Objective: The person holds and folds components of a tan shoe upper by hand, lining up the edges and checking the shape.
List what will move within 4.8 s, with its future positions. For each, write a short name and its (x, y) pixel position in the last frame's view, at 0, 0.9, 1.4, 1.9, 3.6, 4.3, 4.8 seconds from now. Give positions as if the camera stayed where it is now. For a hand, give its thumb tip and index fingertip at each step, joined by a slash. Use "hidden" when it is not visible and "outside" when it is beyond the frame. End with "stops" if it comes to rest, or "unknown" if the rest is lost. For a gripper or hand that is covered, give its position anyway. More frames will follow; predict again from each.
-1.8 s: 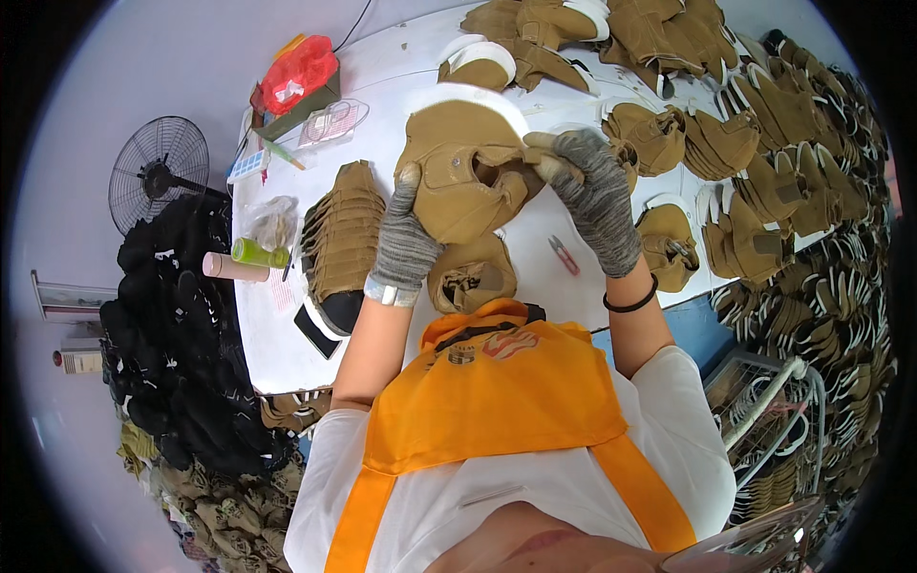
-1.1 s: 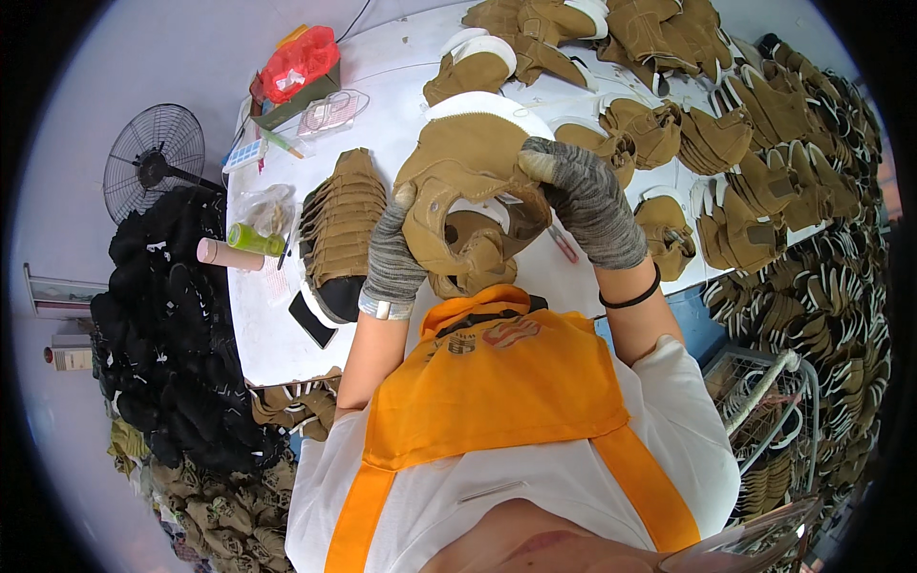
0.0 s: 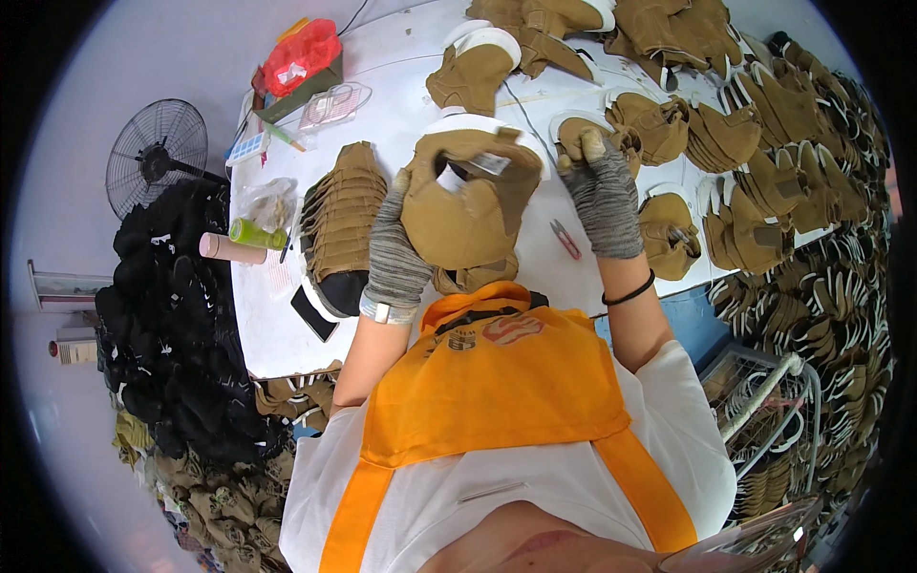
tan boot upper with white toe edge: (470, 193) (452, 194) (451, 198) (456, 203) (446, 194) stops
red thread snips: (566, 239) hidden hidden hidden (527, 175) stops
left hand: (398, 180)/(427, 163) (375, 184)/(404, 169) (375, 191)/(409, 169) (382, 189)/(417, 167) (407, 192)/(419, 171) (401, 188)/(419, 169) (401, 188)/(426, 168)
right hand: (568, 151)/(564, 146) (557, 173)/(549, 155) (538, 182)/(531, 138) (542, 187)/(531, 148) (534, 187)/(549, 178) (545, 186)/(555, 178) (543, 188)/(546, 170)

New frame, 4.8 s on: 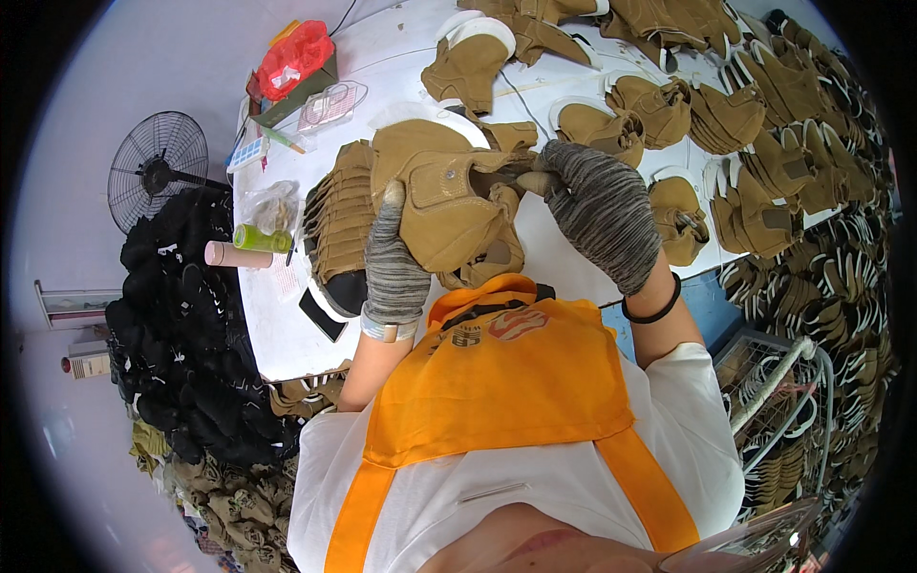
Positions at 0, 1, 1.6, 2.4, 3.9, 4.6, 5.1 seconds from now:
tan boot upper with white toe edge: (441, 186) (404, 152) (390, 153) (399, 170) (390, 230) (382, 213) (360, 229)
red thread snips: (524, 168) (571, 162) (528, 204) (564, 203) (528, 274) (557, 235) (565, 225)
left hand: (395, 188)/(421, 165) (360, 198)/(384, 160) (335, 201)/(368, 167) (344, 190)/(377, 158) (416, 240)/(381, 213) (377, 270)/(408, 213) (310, 292)/(338, 228)
right hand: (541, 180)/(544, 161) (543, 195)/(545, 159) (481, 239)/(478, 220) (556, 210)/(563, 205) (422, 279)/(412, 244) (471, 253)/(453, 226) (568, 233)/(576, 226)

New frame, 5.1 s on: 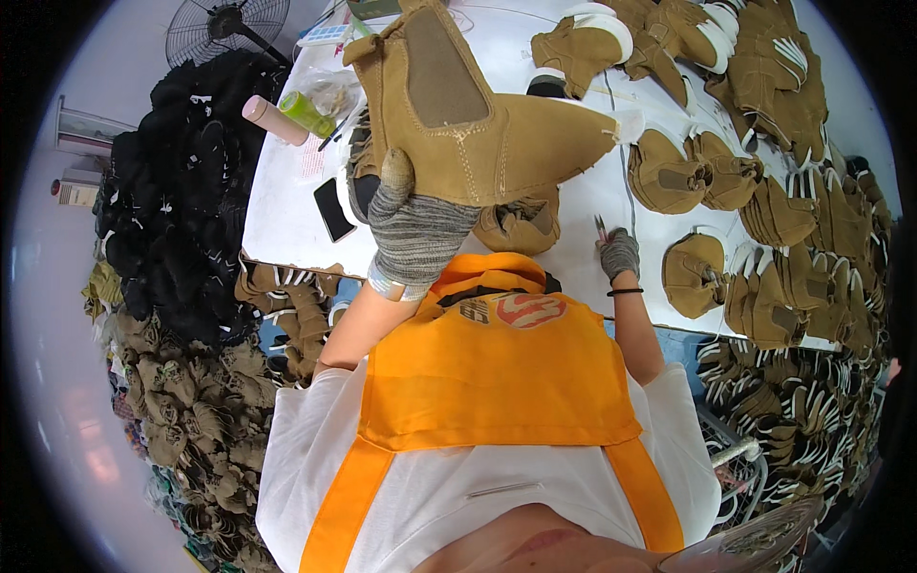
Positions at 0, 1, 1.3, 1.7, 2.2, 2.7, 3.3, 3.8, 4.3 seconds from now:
tan boot upper with white toe edge: (466, 122) (468, 119) (468, 119) (470, 118) (474, 118) (478, 118) (482, 111) (496, 118) (510, 119)
red thread snips: (600, 231) (567, 156) (568, 158) (565, 162) (569, 161) (572, 157) (567, 160) (570, 152) (591, 156)
left hand: (386, 154)/(436, 114) (431, 198)/(470, 139) unknown
right hand: (601, 239)/(610, 237) (567, 184)/(578, 123) (570, 189)/(583, 130) (567, 190)/(576, 131) (574, 191)/(583, 138) (571, 185)/(581, 132) (570, 186)/(575, 145) (574, 176)/(581, 136) (589, 177)/(590, 142)

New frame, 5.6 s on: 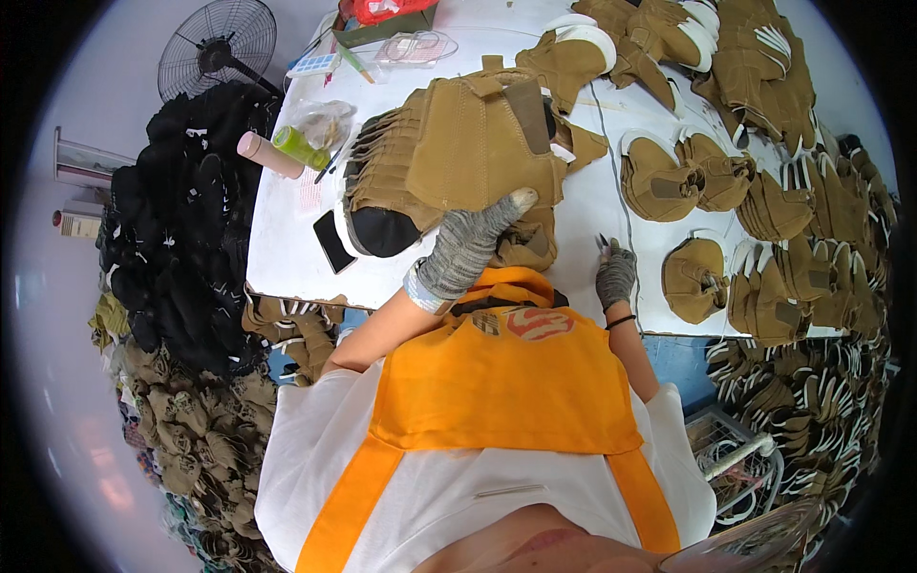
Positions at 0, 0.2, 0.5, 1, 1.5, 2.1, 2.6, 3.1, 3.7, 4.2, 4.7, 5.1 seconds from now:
tan boot upper with white toe edge: (484, 140) (478, 148) (526, 167) (501, 163) (503, 210) (505, 214) (510, 224) (517, 210) (523, 201) (521, 212) (526, 213) (537, 257)
tan boot upper with white toe edge: (576, 143) (576, 143) (576, 143) (576, 143) (576, 143) (576, 143) (576, 143) (576, 143) (576, 143) (559, 131) (562, 127) (570, 125)
left hand: (529, 201)/(516, 175) (533, 207)/(522, 184) (547, 252)/(547, 209) (495, 231)/(494, 171) (459, 208)/(475, 203) (463, 236)/(475, 225) (472, 237)/(472, 221) (526, 251)/(505, 205) (523, 255)/(511, 202) (514, 266)/(500, 215) (512, 258)/(495, 212) (485, 215)/(480, 190)
right hand: (604, 257)/(612, 243) (585, 223)/(589, 213) (541, 205)/(534, 180) (585, 154)/(560, 144) (556, 236)/(559, 216) (561, 210)/(556, 210) (553, 220)/(556, 220) (513, 218)/(531, 203) (516, 223)/(527, 209) (558, 166)/(606, 136) (603, 125)/(605, 136) (620, 145)/(629, 133)

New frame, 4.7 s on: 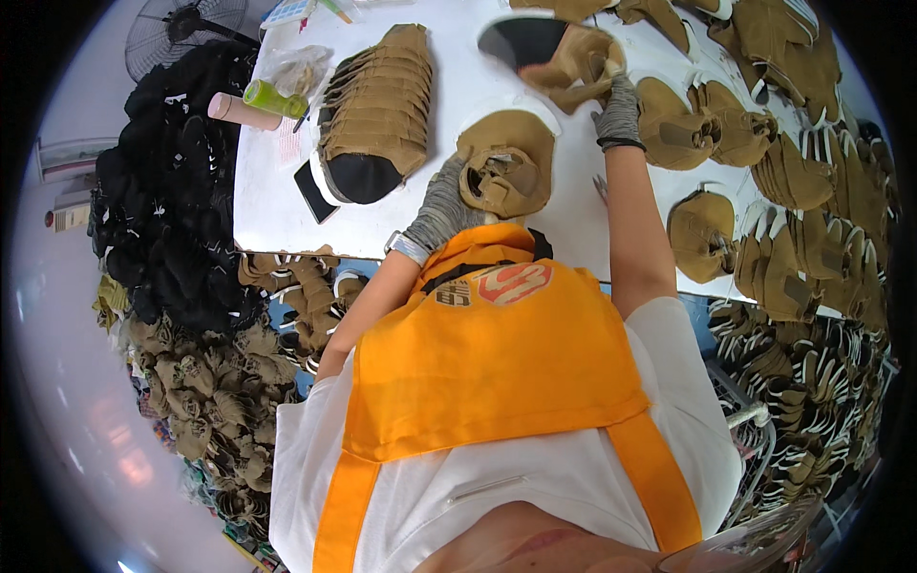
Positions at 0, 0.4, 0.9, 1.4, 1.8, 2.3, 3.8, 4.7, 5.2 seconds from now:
tan boot upper with white toe edge: (507, 160) (488, 248) stops
tan boot upper with white toe edge: (556, 60) (554, 49) (488, 113) (457, 80) (430, 68) (410, 62) (513, 83) (484, 95) (459, 98)
left hand: (500, 204)/(482, 152) (461, 162)/(457, 133) (429, 88)/(489, 74) (386, 111)/(442, 69) (439, 155)/(449, 95) (372, 148)/(420, 64) (471, 180)/(485, 107) (404, 103)/(457, 80) (377, 113)/(437, 76)
right hand: (608, 62)/(610, 73) (626, 85)/(637, 72) (491, 181)/(574, 58) (531, 133)/(551, 83) (573, 112)/(565, 105) (544, 147)/(539, 128) (596, 115)/(570, 92) (574, 94)/(550, 84) (549, 87)/(546, 45)

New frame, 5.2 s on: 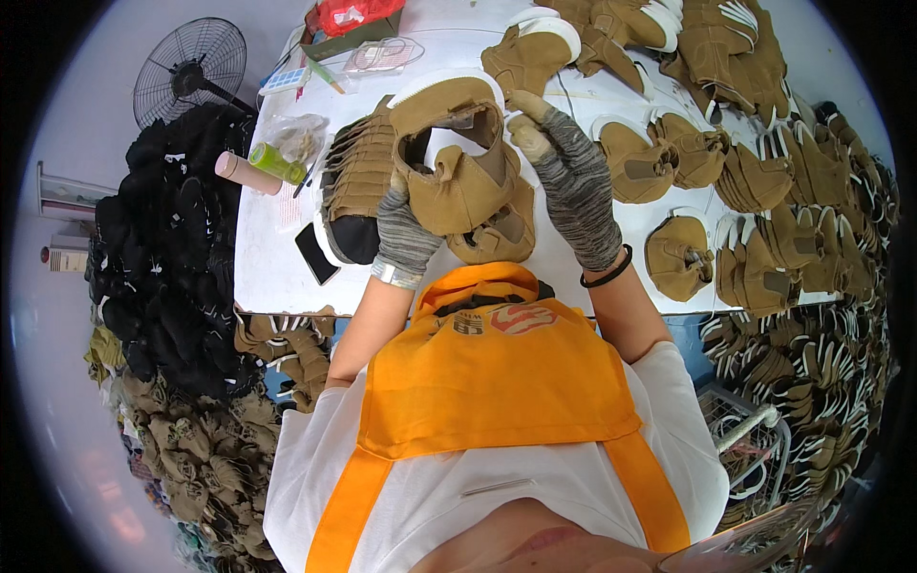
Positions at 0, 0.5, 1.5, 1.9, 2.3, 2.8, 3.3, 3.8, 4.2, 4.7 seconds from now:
tan boot upper with white toe edge: (454, 155) (455, 167) (455, 165) (453, 156) (456, 154) (452, 157) (466, 165) (475, 166) (486, 154) (483, 208)
left hand: (388, 169)/(434, 138) (384, 171)/(424, 147) (394, 170)/(417, 134) (399, 177)/(419, 137) (399, 189)/(412, 137) (404, 203)/(411, 145) (407, 207)/(412, 149) (418, 218)/(425, 159) (415, 182)/(446, 158) (427, 216)/(446, 216)
right hand: (526, 136)/(521, 104) (517, 141)/(512, 123) (579, 214)/(575, 199) (533, 207)/(516, 181) (532, 197)/(519, 160) (530, 200)/(517, 159) (549, 170)/(535, 143) (551, 174)/(535, 152) (562, 159)/(531, 161) (524, 204)/(524, 197)

